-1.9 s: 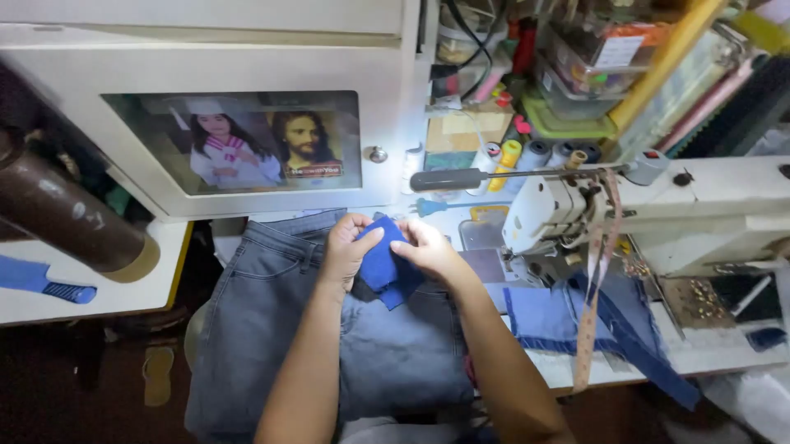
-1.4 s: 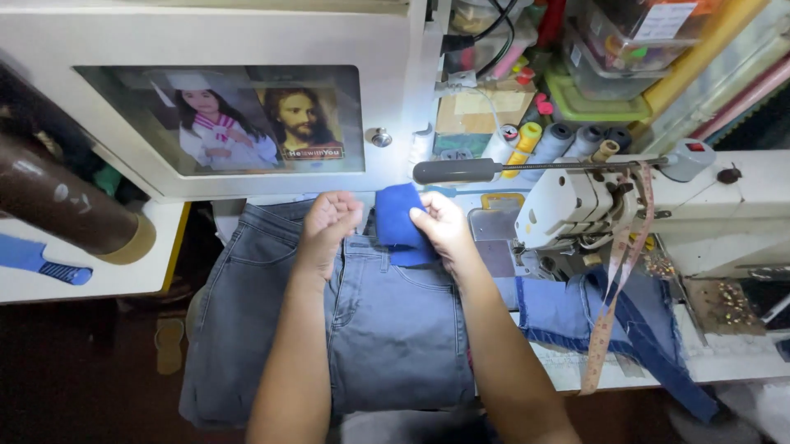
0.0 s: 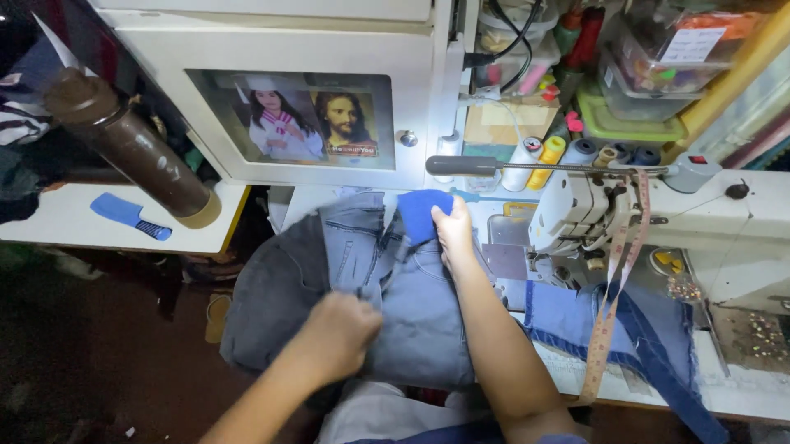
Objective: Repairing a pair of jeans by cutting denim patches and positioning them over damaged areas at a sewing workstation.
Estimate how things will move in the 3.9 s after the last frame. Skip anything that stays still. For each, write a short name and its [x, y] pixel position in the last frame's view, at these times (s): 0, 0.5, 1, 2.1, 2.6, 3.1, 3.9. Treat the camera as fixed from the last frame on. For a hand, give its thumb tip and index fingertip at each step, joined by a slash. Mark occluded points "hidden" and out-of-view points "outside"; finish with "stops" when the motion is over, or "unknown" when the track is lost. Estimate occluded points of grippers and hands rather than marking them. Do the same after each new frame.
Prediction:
small blue denim patch: [422, 213] [401, 238] [419, 231] [381, 234] [380, 238] [382, 237] [392, 339]
gray jeans: [352, 296] [349, 313] [354, 310] [352, 305] [352, 305] [352, 305] [358, 281]
left hand: [354, 341]/[364, 337] [381, 283]/[371, 260] [401, 259]/[416, 233] [365, 227]/[358, 215] [366, 229]/[362, 203] [369, 257]/[373, 225] [361, 333]/[368, 330]
right hand: [435, 206]/[438, 197] [418, 221]/[422, 218] [423, 205]/[421, 205] [409, 253]/[401, 251] [409, 247]/[395, 235] [411, 250]/[394, 239] [412, 215]/[410, 217]

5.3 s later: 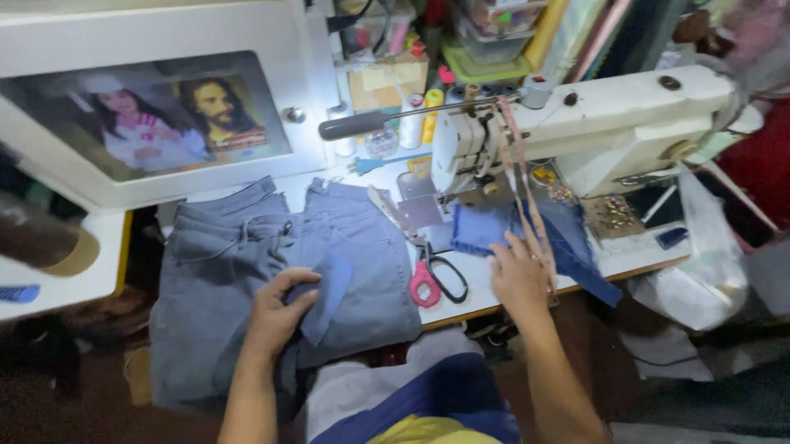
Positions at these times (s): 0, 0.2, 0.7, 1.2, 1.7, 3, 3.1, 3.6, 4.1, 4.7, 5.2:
small blue denim patch: [325, 294] [326, 298] [300, 292] [307, 296] [307, 302] [301, 315] [297, 316] [303, 308] stops
large blue denim scrap with seam strip: [525, 236] [515, 231] [410, 254] [414, 254] [414, 257] [397, 244] stops
left hand: [317, 293]/[319, 278] [306, 304]/[312, 288] [353, 313]/[339, 288] [339, 322]/[342, 319] [363, 323]/[360, 307] [357, 303]/[361, 288] [351, 299]/[356, 284] [357, 319]/[346, 295] [369, 347]/[370, 317] [362, 302]/[365, 288] [368, 311]/[368, 289]
right hand: [494, 258]/[491, 244] [508, 234]/[506, 233] [388, 309]/[383, 291] [400, 303]/[389, 290] [434, 278]/[415, 268] [384, 307]/[367, 284] [373, 297]/[364, 283] [387, 280]/[369, 274] [390, 290]/[372, 285] [411, 283]/[396, 264] [431, 247]/[422, 239]

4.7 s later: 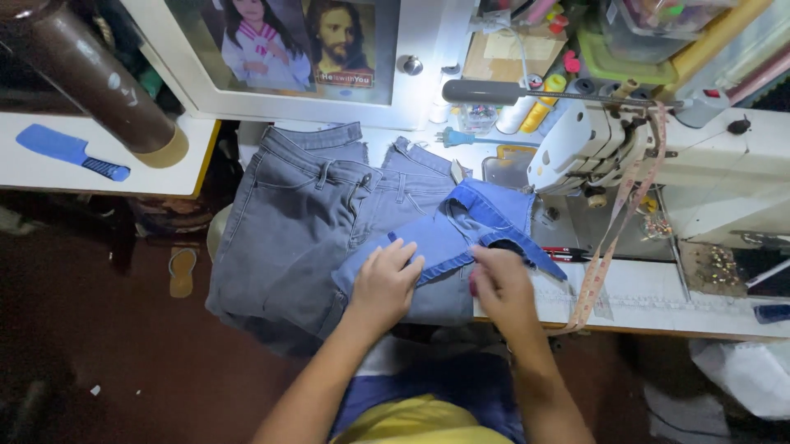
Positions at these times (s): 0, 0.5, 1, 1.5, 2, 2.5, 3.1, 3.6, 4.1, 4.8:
small blue denim patch: [360, 265] [357, 265] [357, 264] [356, 263] [358, 262] [354, 267] [354, 267] [344, 269] [334, 272] [462, 300]
large blue denim scrap with seam strip: [467, 232] [463, 228] [470, 228] [471, 228] [475, 230] [471, 254] [467, 257] [439, 255] [445, 273] [430, 263]
left hand: [417, 274]/[423, 261] [420, 285]/[426, 263] [420, 287]/[429, 266] [418, 288]/[428, 266] [418, 289]/[427, 268] [421, 275]/[418, 246] [415, 209]/[419, 213] [371, 248]/[380, 231] [316, 265]/[319, 268] [418, 299]/[414, 297]
right hand: [474, 271]/[466, 248] [504, 241]/[496, 230] [512, 249]/[516, 232] [494, 249]/[498, 231] [504, 267]/[506, 245] [484, 281]/[479, 272] [523, 294]/[517, 296] [501, 289]/[507, 273] [467, 311]/[467, 276] [482, 310]/[475, 305]

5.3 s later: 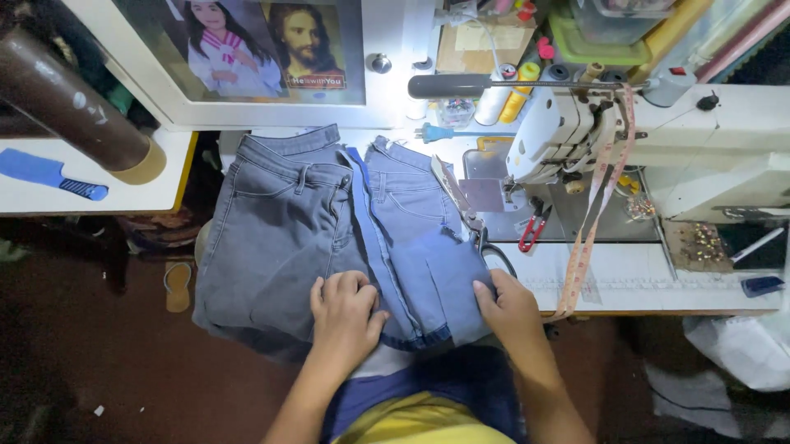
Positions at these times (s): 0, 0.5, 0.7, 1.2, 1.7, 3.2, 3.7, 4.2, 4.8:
small blue denim patch: [459, 294] [462, 300] [454, 296] [448, 300] [435, 308] [436, 308] [436, 309] [423, 297] [371, 282]
large blue denim scrap with seam strip: [413, 271] [414, 274] [402, 272] [397, 274] [388, 262] [386, 259] [387, 256] [387, 256] [409, 261]
left hand: [384, 316]/[369, 312] [384, 308]/[372, 302] [345, 298]/[337, 298] [383, 250]/[358, 237] [362, 233]/[348, 218] [363, 236]/[339, 197] [362, 236]/[339, 197] [386, 275]/[370, 256] [359, 257]/[369, 243]
right hand: [478, 283]/[493, 300] [475, 288]/[471, 280] [472, 287]/[470, 274] [464, 299]/[469, 274] [450, 300]/[440, 288] [450, 297]/[440, 289] [450, 297]/[440, 284] [441, 317]/[443, 273] [476, 275]/[479, 260]

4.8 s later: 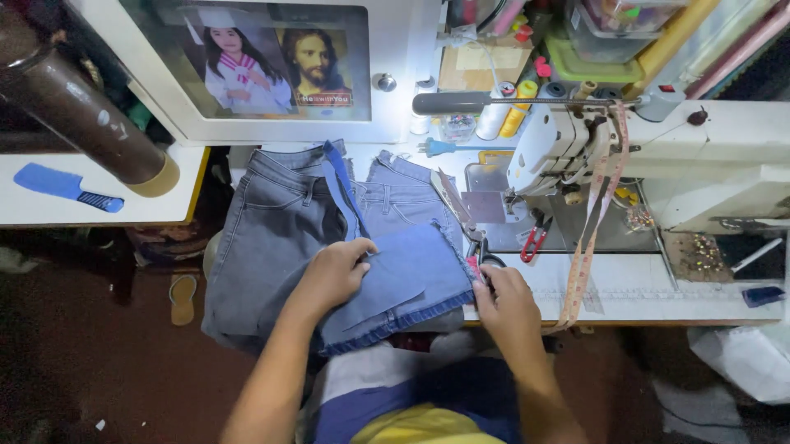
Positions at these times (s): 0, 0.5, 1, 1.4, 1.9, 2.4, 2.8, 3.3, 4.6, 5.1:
small blue denim patch: [377, 290] [386, 287] [380, 281] [387, 290] [387, 290] [378, 297] [357, 207] [413, 176] stops
large blue denim scrap with seam strip: [413, 269] [411, 272] [412, 273] [414, 273] [414, 273] [408, 275] [393, 280] [396, 274] [350, 274] [349, 283]
large scissors with pink and black handles: [476, 243] [476, 243] [476, 243] [476, 243] [476, 243] [476, 243] [476, 243] [477, 246] [483, 245] [499, 248]
left hand: [364, 265]/[375, 253] [391, 278]/[392, 261] [410, 291]/[404, 264] [403, 252]/[416, 232] [412, 225]/[420, 218] [374, 274]/[361, 271] [339, 202]/[330, 192] [390, 218]/[375, 213] [329, 211]/[355, 189] [346, 271]/[342, 244]
right hand: [478, 283]/[481, 269] [468, 282]/[474, 278] [477, 278]/[480, 282] [497, 290]/[496, 284] [443, 341]/[439, 331] [436, 321]/[425, 295] [436, 317]/[424, 292] [485, 294]/[486, 274] [492, 288]/[503, 282] [514, 286]/[519, 282]

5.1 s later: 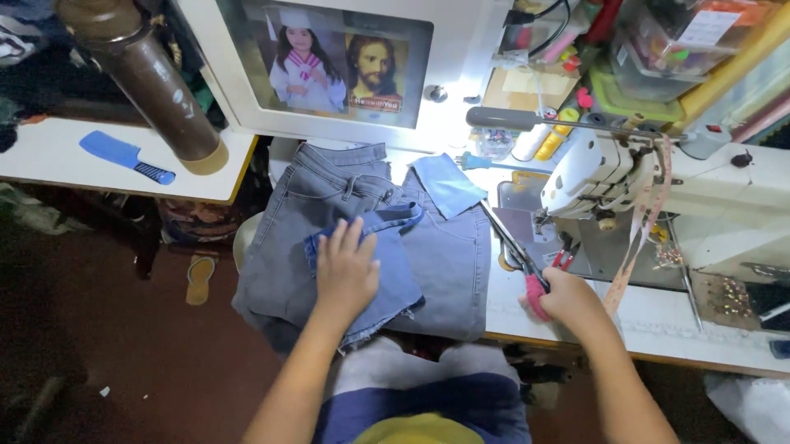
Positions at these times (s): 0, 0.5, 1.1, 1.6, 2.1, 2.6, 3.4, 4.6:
large blue denim scrap with seam strip: [374, 277] [373, 275] [372, 276] [368, 278] [370, 280] [371, 281] [371, 281] [366, 263]
large scissors with pink and black handles: [525, 261] [464, 319] [432, 298] [422, 289] [420, 286] [417, 280] [417, 278] [457, 330]
left hand: [374, 265]/[373, 238] [384, 220]/[378, 220] [386, 227]/[381, 210] [382, 225]/[373, 211] [383, 224]/[368, 210] [386, 232]/[365, 212] [386, 229]/[366, 213] [346, 213]/[352, 197]
right hand: [536, 300]/[541, 298] [473, 366]/[494, 366] [435, 343]/[450, 343] [427, 334]/[451, 332] [422, 335]/[446, 333] [418, 329]/[438, 327] [419, 334]/[441, 329] [474, 385]/[483, 386]

